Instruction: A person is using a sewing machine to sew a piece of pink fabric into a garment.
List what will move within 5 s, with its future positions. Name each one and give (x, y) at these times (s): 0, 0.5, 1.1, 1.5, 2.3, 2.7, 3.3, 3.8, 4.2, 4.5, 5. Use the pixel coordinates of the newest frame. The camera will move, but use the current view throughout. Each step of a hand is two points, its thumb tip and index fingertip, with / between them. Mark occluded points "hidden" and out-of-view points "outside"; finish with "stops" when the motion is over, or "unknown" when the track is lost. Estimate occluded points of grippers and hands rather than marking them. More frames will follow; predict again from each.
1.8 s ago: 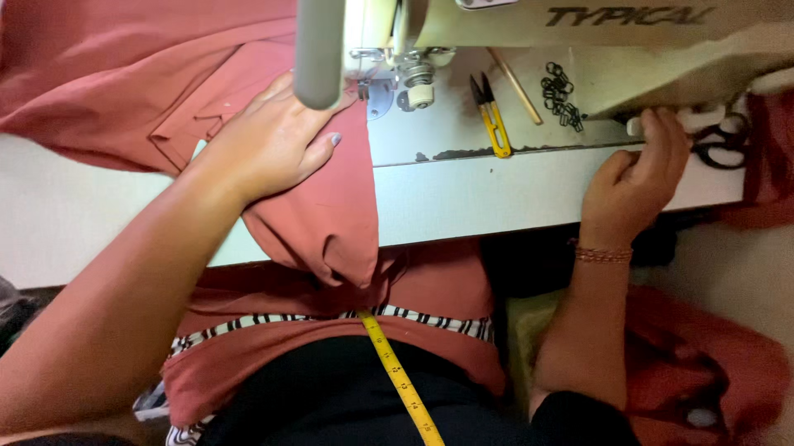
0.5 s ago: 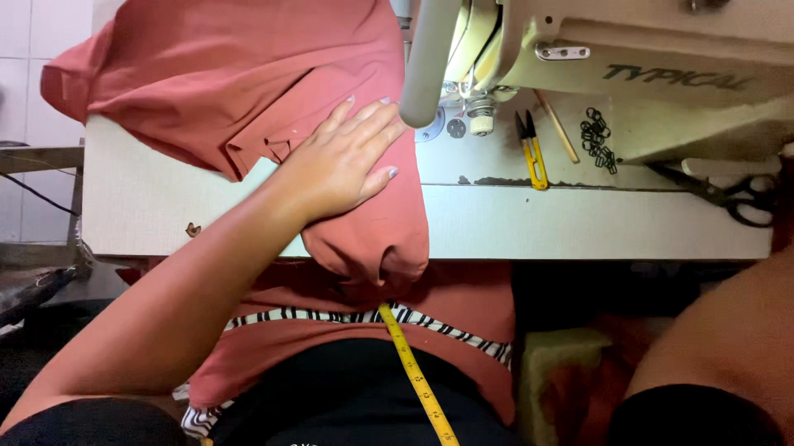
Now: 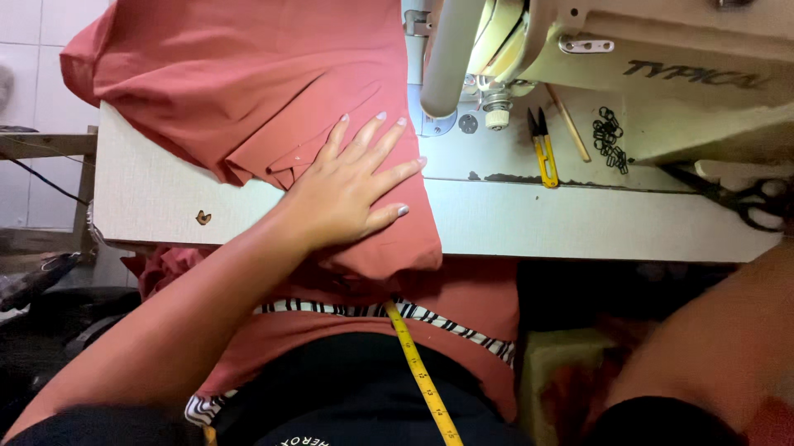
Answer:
pink fabric piece: (279, 99) (270, 133) (251, 137) (246, 143) (243, 147) (248, 146) (236, 158) (227, 184) (228, 186) (221, 183) (219, 190)
yellow thread snips: (543, 150) (543, 150) (545, 151) (455, 187) (410, 174) (420, 198) (401, 289) (433, 203) (427, 184) (492, 178) (392, 204)
left hand: (404, 210)/(418, 164) (397, 277)/(420, 232) (385, 174)/(384, 162) (379, 171)/(374, 167) (377, 170)/(374, 166) (368, 165)/(374, 146) (386, 179)/(387, 140) (389, 215)/(381, 173) (395, 211)/(385, 179) (379, 191)/(385, 186) (376, 190)/(378, 182)

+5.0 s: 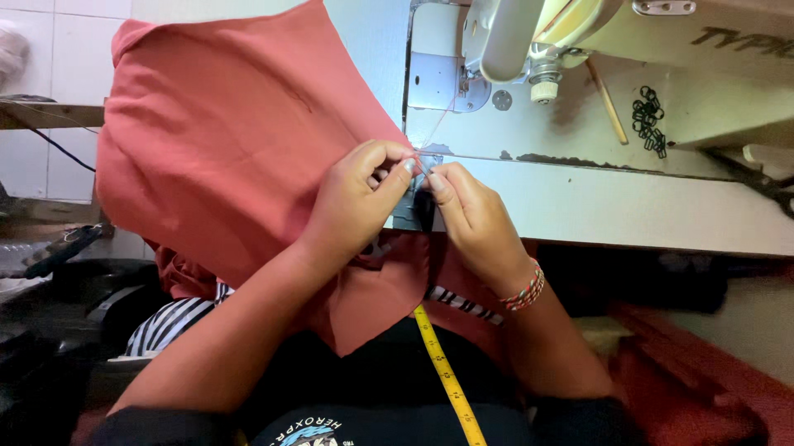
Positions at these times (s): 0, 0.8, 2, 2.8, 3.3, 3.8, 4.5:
pink fabric piece: (254, 161) (252, 163) (228, 191) (338, 235) (160, 243) (268, 241) (360, 190)
yellow thread snips: (429, 181) (500, 146) (563, 142) stops
left hand: (412, 166)/(414, 158) (398, 204)/(401, 169) (339, 249)/(350, 235) (19, 264)/(36, 47) unknown
right hand: (436, 174)/(424, 181) (490, 143)/(494, 135) (376, 100)/(380, 130) outside (586, 321)/(585, 311) (686, 409)/(658, 397) (548, 269)/(562, 253)

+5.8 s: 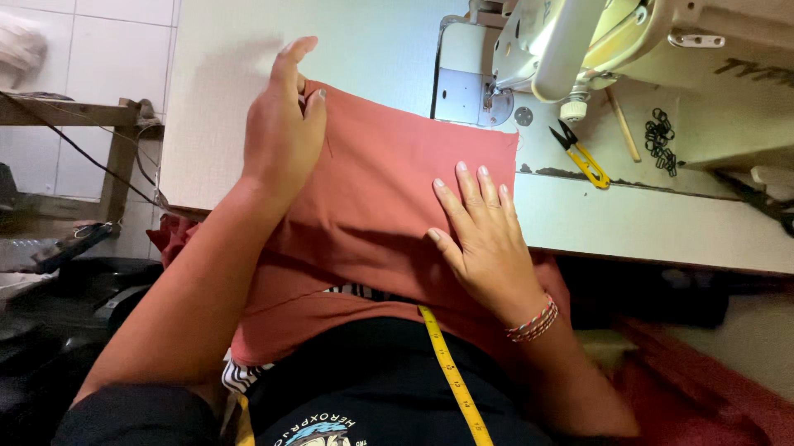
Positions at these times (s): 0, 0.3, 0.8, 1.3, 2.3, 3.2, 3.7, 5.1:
pink fabric piece: (397, 198) (384, 202) (391, 196) (422, 199) (398, 203) (376, 207) (359, 216) (359, 230)
left hand: (310, 101)/(307, 44) (332, 162)/(329, 120) (369, 200)/(368, 151) (395, 192)/(394, 142) (335, 146)/(313, 110) (331, 118)/(341, 122) (329, 105)/(348, 101) (341, 162)/(354, 145)
right hand: (431, 233)/(436, 184) (405, 182)/(394, 147) (402, 182)/(404, 135) (493, 164)/(504, 124) (437, 170)/(443, 141) (343, 93)/(346, 93) (352, 100)/(342, 91) (364, 137)/(364, 142)

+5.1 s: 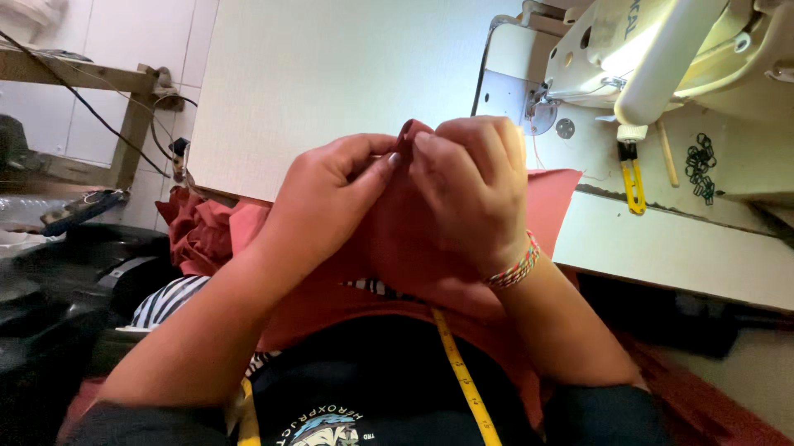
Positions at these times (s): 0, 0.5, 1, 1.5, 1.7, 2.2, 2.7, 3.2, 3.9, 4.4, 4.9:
pink fabric piece: (403, 235) (401, 244) (424, 243) (371, 220) (367, 197) (410, 212) (400, 210) (403, 214) (407, 217) stops
left hand: (391, 163)/(404, 145) (403, 165)/(416, 153) (409, 170)/(420, 164) (245, 113)/(263, 96) (289, 104)/(285, 101) (435, 73)/(441, 81) (430, 73)/(455, 64) (438, 92)/(467, 94) (434, 115)/(436, 118) (446, 139)/(442, 115) (453, 132)/(446, 113)
right hand: (422, 141)/(422, 146) (425, 164)/(421, 159) (426, 165)/(428, 145) (513, 272)/(512, 231) (495, 325)/(515, 284) (484, 242)/(506, 207) (468, 225)/(463, 221) (455, 219)/(468, 228) (464, 220)/(479, 229) (474, 231)/(482, 233) (483, 240)/(488, 236)

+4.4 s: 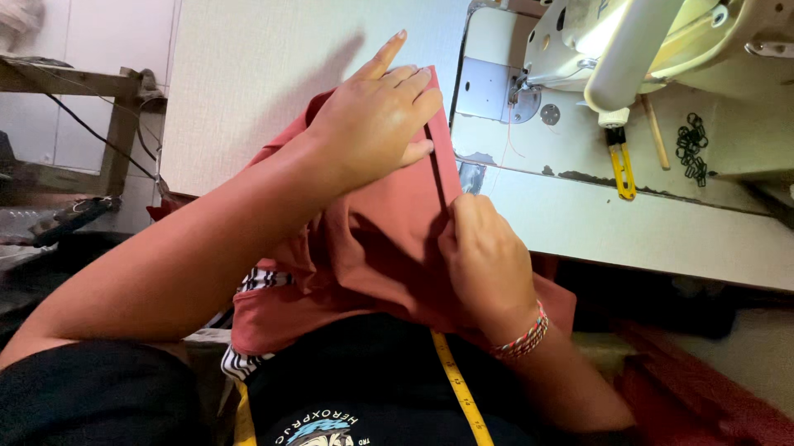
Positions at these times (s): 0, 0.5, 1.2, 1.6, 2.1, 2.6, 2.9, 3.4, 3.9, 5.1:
pink fabric piece: (385, 217) (388, 217) (387, 221) (398, 233) (411, 240) (408, 243) (409, 241) (411, 240) (415, 233) (419, 226)
left hand: (421, 133)/(415, 109) (429, 126)/(419, 106) (415, 130)/(418, 111) (449, 194)/(455, 126) (481, 218)/(509, 157) unknown
right hand: (454, 227)/(461, 229) (463, 235)/(467, 231) (458, 243)/(460, 236) (463, 232)/(464, 221) (517, 134)/(512, 125) (516, 134)/(515, 127) (564, 117)/(559, 99) (591, 103)/(582, 82) (541, 115)/(539, 107) (757, 146)/(736, 132)

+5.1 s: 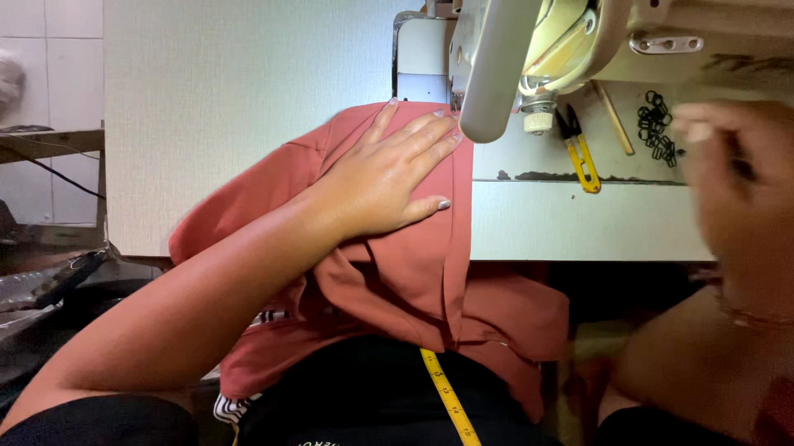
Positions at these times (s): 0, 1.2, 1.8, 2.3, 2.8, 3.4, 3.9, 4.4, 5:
left hand: (442, 204)/(459, 134) (442, 197)/(459, 129) (444, 196)/(459, 130) (441, 194)/(456, 142) (438, 200)/(449, 153) (436, 195)/(450, 149) (440, 198)/(453, 151) (440, 192)/(453, 141) (439, 197)/(452, 152)

